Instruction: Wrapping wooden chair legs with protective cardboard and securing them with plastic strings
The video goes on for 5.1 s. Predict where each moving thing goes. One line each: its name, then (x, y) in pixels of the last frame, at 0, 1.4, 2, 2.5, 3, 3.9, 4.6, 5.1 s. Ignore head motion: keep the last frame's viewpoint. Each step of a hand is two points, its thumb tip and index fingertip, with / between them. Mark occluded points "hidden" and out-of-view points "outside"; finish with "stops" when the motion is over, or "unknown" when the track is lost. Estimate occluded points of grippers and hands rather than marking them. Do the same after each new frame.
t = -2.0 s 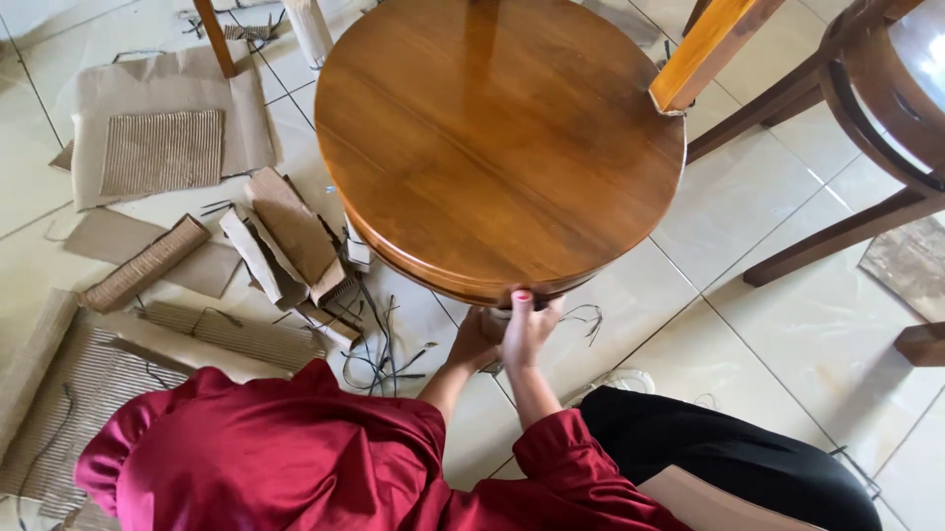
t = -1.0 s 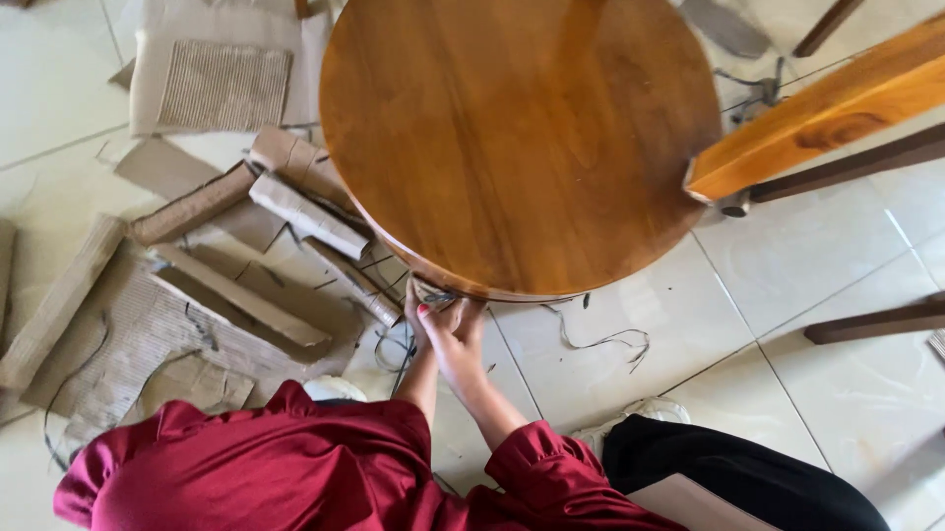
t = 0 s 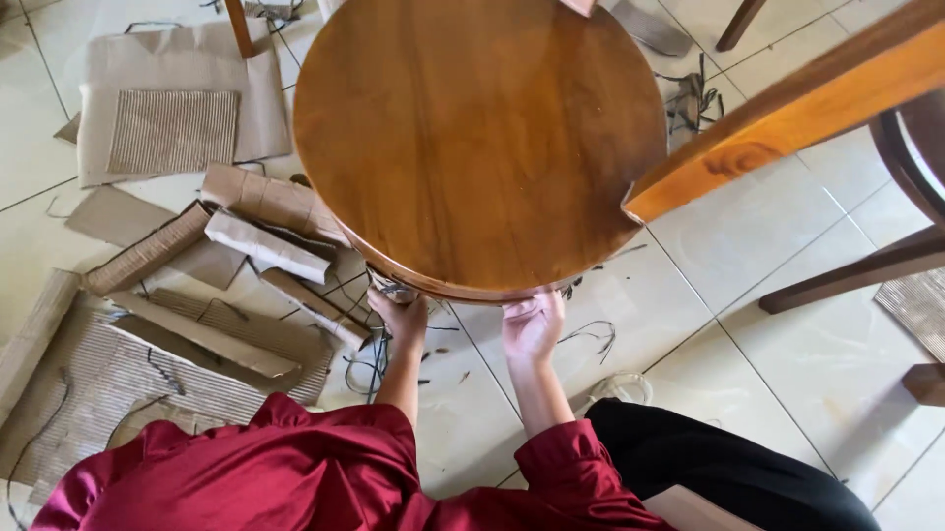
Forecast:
wooden chair with round seat: (480, 136) (577, 125) stops
white folded cardboard sleeve: (269, 245) (269, 245) (244, 240) (331, 292) (419, 327) (463, 317) (424, 317) (465, 285)
narrow brown cardboard roll: (314, 307) (287, 300) (279, 299) (306, 316) (391, 367) hidden (513, 526) (513, 526)
left hand: (422, 296)/(376, 281) (411, 328)/(383, 320) (409, 338)/(374, 327) (417, 334)/(408, 337) (481, 400)/(481, 393) (450, 404)/(442, 343) (488, 385)/(467, 350) (513, 318)/(444, 273)
right hand: (541, 285)/(542, 285) (475, 345)/(479, 355) (313, 282)/(321, 269) (407, 323)/(413, 313) (476, 333)/(491, 321) (477, 354)/(497, 323) (482, 343)/(494, 312) (488, 381)/(508, 316)

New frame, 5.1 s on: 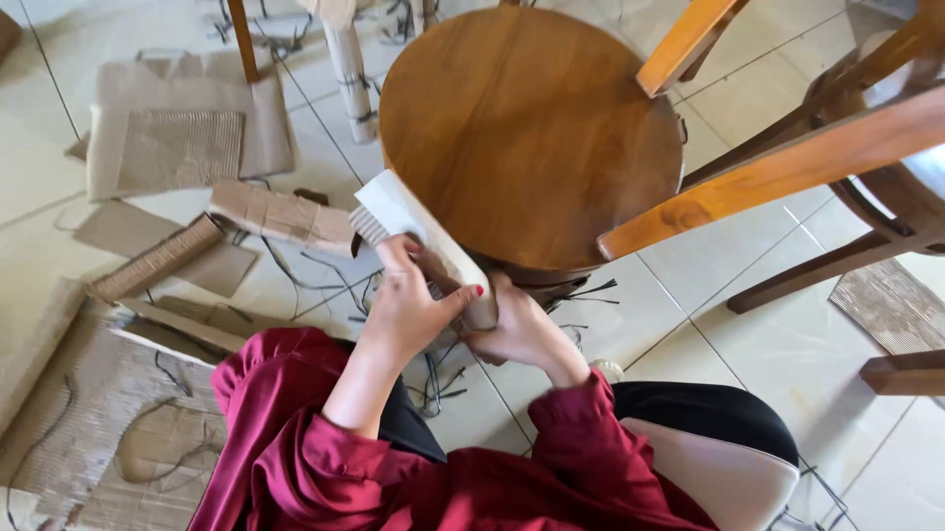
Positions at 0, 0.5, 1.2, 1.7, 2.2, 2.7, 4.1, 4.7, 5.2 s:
white folded cardboard sleeve: (428, 243) (604, 206) (725, 192) (660, 207) (593, 203) (559, 226) (695, 230) stops
bunch of dark plastic strings: hidden hidden hidden hidden hidden hidden (438, 382) (460, 361) (467, 355)
left hand: (477, 281)/(417, 249) (578, 323)/(599, 191) (631, 304)/(633, 209) (603, 322)/(611, 225) (562, 323)/(572, 235) (527, 316)/(522, 235) (500, 499)/(508, 468) (495, 514)/(492, 487) (499, 485)/(493, 465)
right hand: (464, 346)/(480, 292) (531, 337)/(600, 222) (592, 239)/(666, 236) (581, 277)/(596, 263) (538, 283)/(566, 252) (544, 312)/(569, 282) (479, 378)/(482, 379) (460, 366)/(458, 352) (484, 344)/(462, 343)

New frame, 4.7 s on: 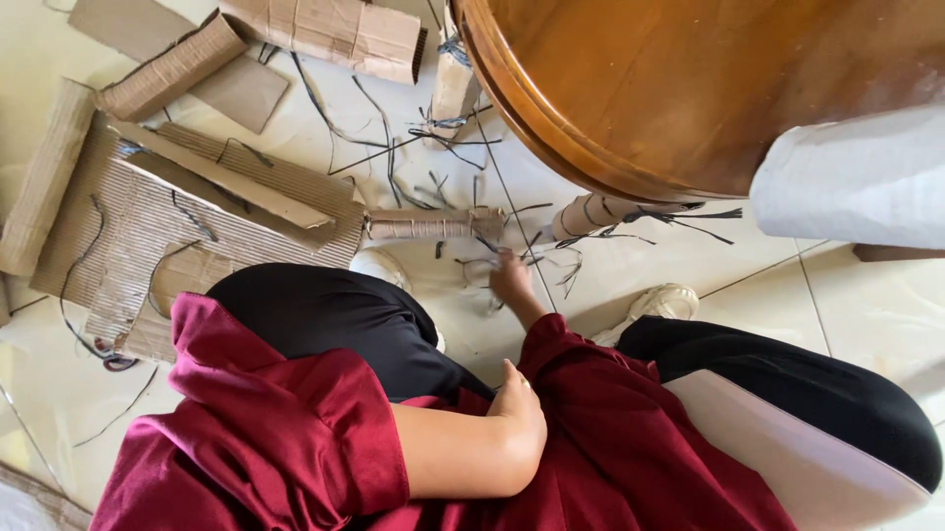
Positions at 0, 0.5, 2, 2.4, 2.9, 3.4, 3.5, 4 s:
white folded cardboard sleeve: (864, 180) (864, 180) (916, 159) (880, 138) (768, 156) (797, 176) (784, 180) (886, 215)
bunch of dark plastic strings: (495, 268) (527, 290) hidden hidden hidden hidden hidden hidden
single gray plastic string: hidden hidden outside outside outside outside (830, 5) (933, 479)
left hand: (514, 451)/(514, 420) (519, 414)/(516, 392) (845, 369)/outside (801, 291)/outside unknown
right hand: (493, 273)/(494, 258) (547, 277)/(520, 270) outside outside (941, 294)/outside outside outside outside

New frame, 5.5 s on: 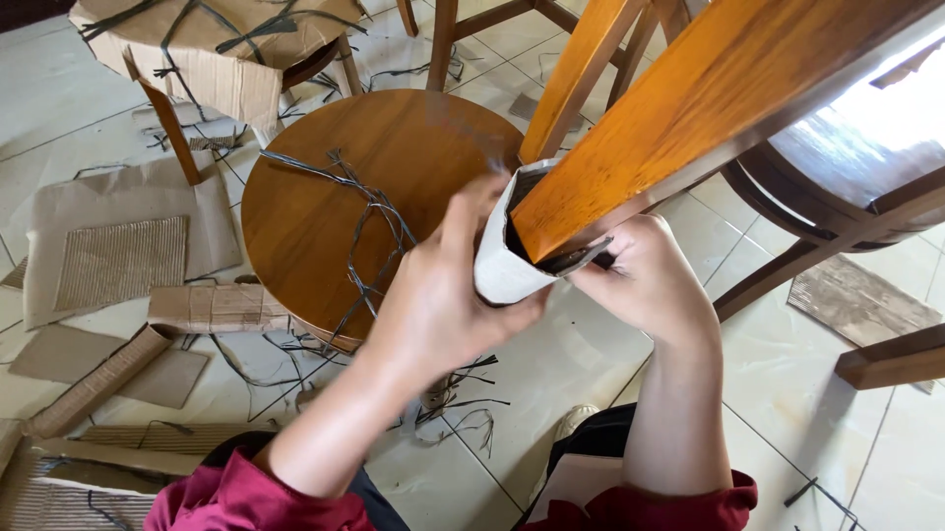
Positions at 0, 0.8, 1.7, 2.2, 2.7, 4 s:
white folded cardboard sleeve: (514, 258) (516, 264) (520, 261) (517, 260) (496, 273) (520, 238)
single gray plastic string: (484, 148) (575, 288) (583, 279) (589, 273) (561, 274) (537, 295)
left hand: (535, 300)/(499, 190) (547, 290)/(524, 157) (567, 286)/(514, 155) (540, 308)/(534, 187) (412, 304)/(439, 281) (513, 316)/(520, 305)
right hand: (570, 271)/(558, 244) (559, 307)/(561, 300) (578, 310)/(580, 327) (573, 294)/(560, 273) (574, 275)/(565, 263) (540, 316)/(540, 303)

